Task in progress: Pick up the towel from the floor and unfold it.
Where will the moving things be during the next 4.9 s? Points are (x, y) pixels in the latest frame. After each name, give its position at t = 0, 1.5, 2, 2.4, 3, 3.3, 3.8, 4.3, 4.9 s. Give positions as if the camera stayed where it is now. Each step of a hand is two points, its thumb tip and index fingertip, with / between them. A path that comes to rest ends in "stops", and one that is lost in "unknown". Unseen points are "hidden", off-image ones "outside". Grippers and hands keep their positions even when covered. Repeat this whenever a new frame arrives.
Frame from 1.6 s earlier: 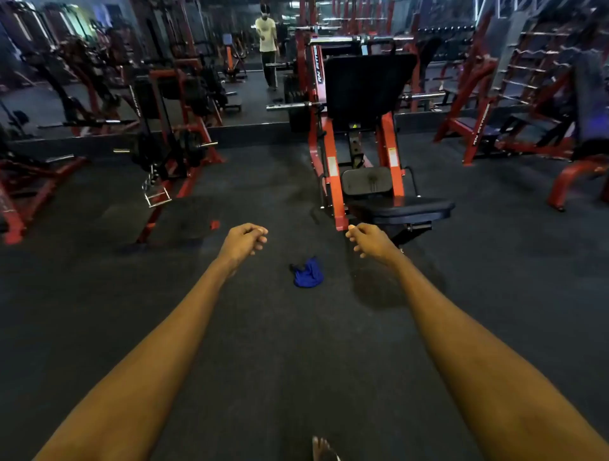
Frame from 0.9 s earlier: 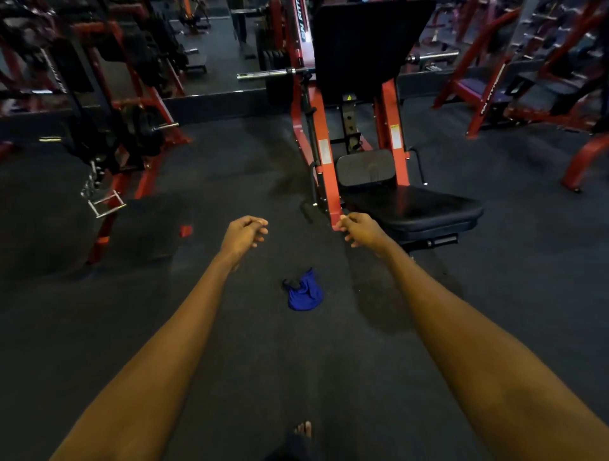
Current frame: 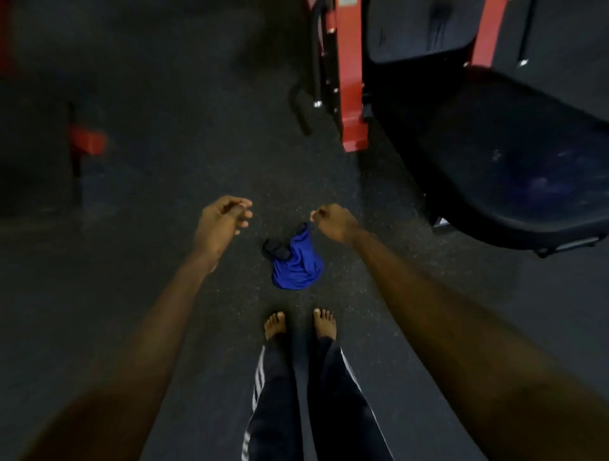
blue towel: (297, 262) (320, 166) hidden hidden hidden hidden hidden hidden hidden
left hand: (241, 205)/(251, 205) (253, 92)/(264, 86) unknown
right hand: (313, 215)/(316, 226) (327, 121)/(333, 119) unknown

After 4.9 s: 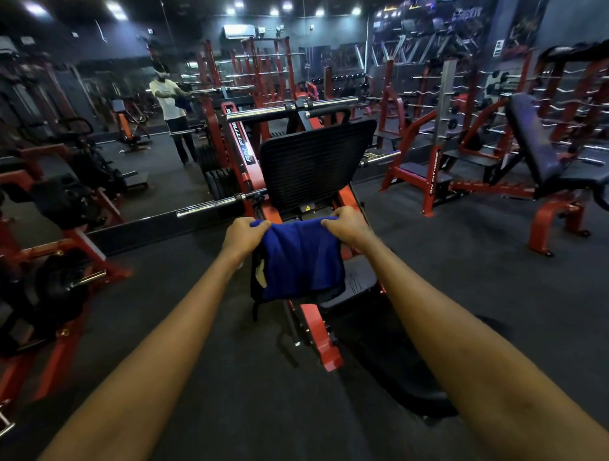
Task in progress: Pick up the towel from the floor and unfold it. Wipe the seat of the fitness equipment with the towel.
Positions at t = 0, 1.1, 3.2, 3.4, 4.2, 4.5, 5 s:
blue towel: (300, 259) (322, 242) (432, 367) (436, 361) (476, 348) (431, 365) (418, 366)
left hand: (269, 221)/(264, 235) (269, 217)/(268, 210) unknown
right hand: (322, 222)/(327, 228) (317, 219)/(320, 218) (404, 366)/(417, 357) (413, 357)/(428, 347) (450, 342)/(464, 338) (412, 363)/(418, 351) (398, 365)/(406, 356)

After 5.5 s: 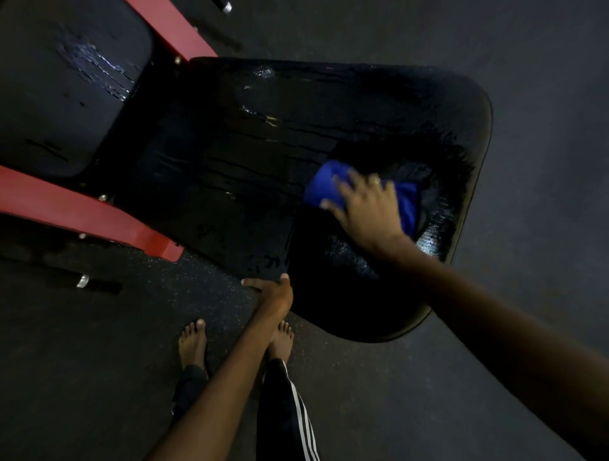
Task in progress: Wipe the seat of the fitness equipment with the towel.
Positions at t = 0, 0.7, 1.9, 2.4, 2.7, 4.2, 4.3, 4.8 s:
blue towel: (362, 198) (376, 218) (436, 94) (463, 114) (410, 193) (437, 73) (443, 89) (453, 73)
left hand: (282, 276)/(248, 285) (277, 270)/(245, 285) (273, 269)/(237, 287) (280, 268)/(245, 270) (336, 279)/(291, 252) (351, 272)/(289, 247) stops
right hand: (329, 205)/(342, 182) (343, 233)/(353, 205) (396, 115)/(403, 89) (425, 118)/(436, 92) (387, 202)/(381, 172) (418, 86)/(421, 59) (420, 110)/(426, 82) (435, 80)/(445, 54)

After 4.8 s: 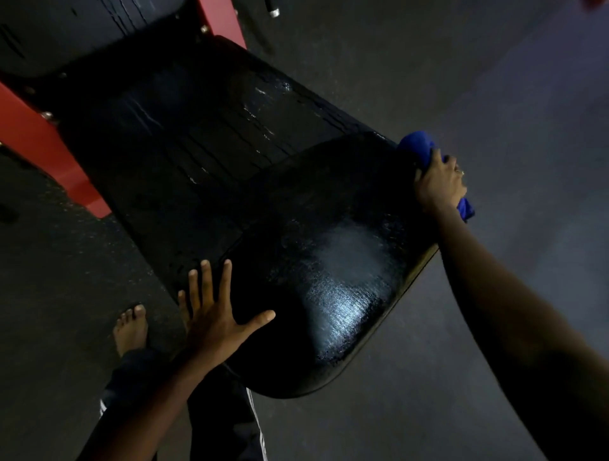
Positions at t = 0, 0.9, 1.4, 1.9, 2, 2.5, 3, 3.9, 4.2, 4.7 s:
blue towel: (435, 173) (423, 167) (327, 183) (286, 178) (240, 229) (231, 222) (231, 210) (226, 232) (263, 237) (300, 286)
left hand: (272, 312)/(224, 260) (271, 312)/(221, 259) (272, 313)/(222, 258) (249, 301)/(188, 265) (239, 297)/(176, 264) (219, 301)/(157, 259) (211, 306)/(147, 263) (178, 292)/(151, 256) (221, 301)/(202, 256) (243, 316)/(221, 260)
right hand: (419, 172)/(435, 155) (409, 166)/(423, 152) (304, 191)/(316, 182) (253, 191)/(266, 178) (219, 247)/(226, 226) (211, 240)/(219, 221) (211, 219)/(225, 202) (211, 239)/(216, 212) (261, 256)/(255, 229) (291, 301)/(291, 266)

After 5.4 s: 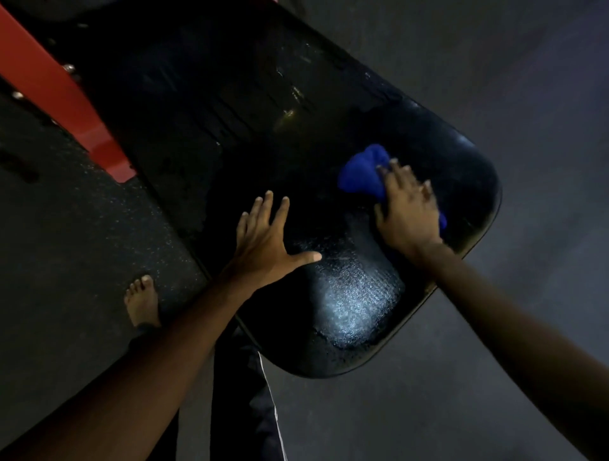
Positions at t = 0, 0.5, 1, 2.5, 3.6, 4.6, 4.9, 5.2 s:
blue towel: (390, 188) (370, 176) (363, 139) (427, 200) (402, 235) (372, 126) (432, 118) (437, 104)
left hand: (322, 254)/(284, 194) (330, 258)/(287, 193) (330, 256)/(286, 193) (326, 259)/(280, 203) (339, 263)/(306, 206) (360, 276)/(325, 211) (360, 245)/(323, 194) (363, 241)/(325, 191)
right hand: (380, 206)/(388, 166) (361, 193)/(366, 159) (350, 151)/(366, 134) (424, 209)/(431, 174) (386, 249)/(393, 214) (363, 135)/(371, 117) (424, 128)/(435, 103) (420, 99)/(433, 95)

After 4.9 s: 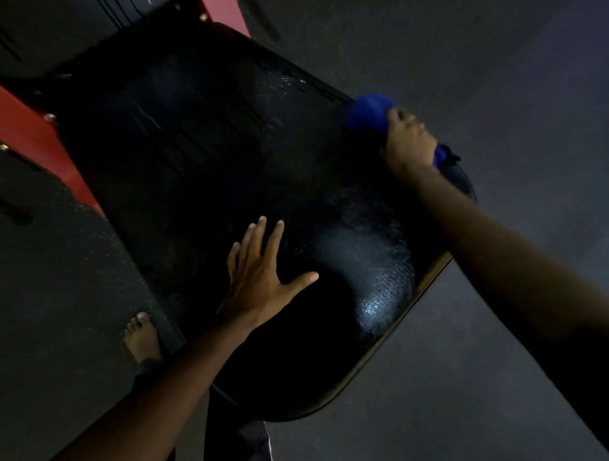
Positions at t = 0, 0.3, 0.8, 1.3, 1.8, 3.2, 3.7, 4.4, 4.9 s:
blue towel: (396, 130) (401, 116) (409, 143) (374, 160) (403, 134) (345, 192) (212, 212) (207, 273) (246, 229)
left hand: (317, 274)/(281, 220) (322, 269)/(284, 217) (322, 268)/(286, 216) (321, 268)/(285, 215) (322, 269)/(284, 216) (266, 284)/(252, 243) (246, 293)/(237, 268) (139, 289)/(136, 260) (180, 270)/(173, 233)
right hand: (388, 141)/(397, 114) (381, 113)/(397, 106) (368, 148)/(383, 114) (345, 166)/(355, 138) (380, 136)/(389, 118) (313, 202)/(327, 184) (185, 227)/(197, 202) (185, 303)/(181, 273) (227, 242)/(229, 213)

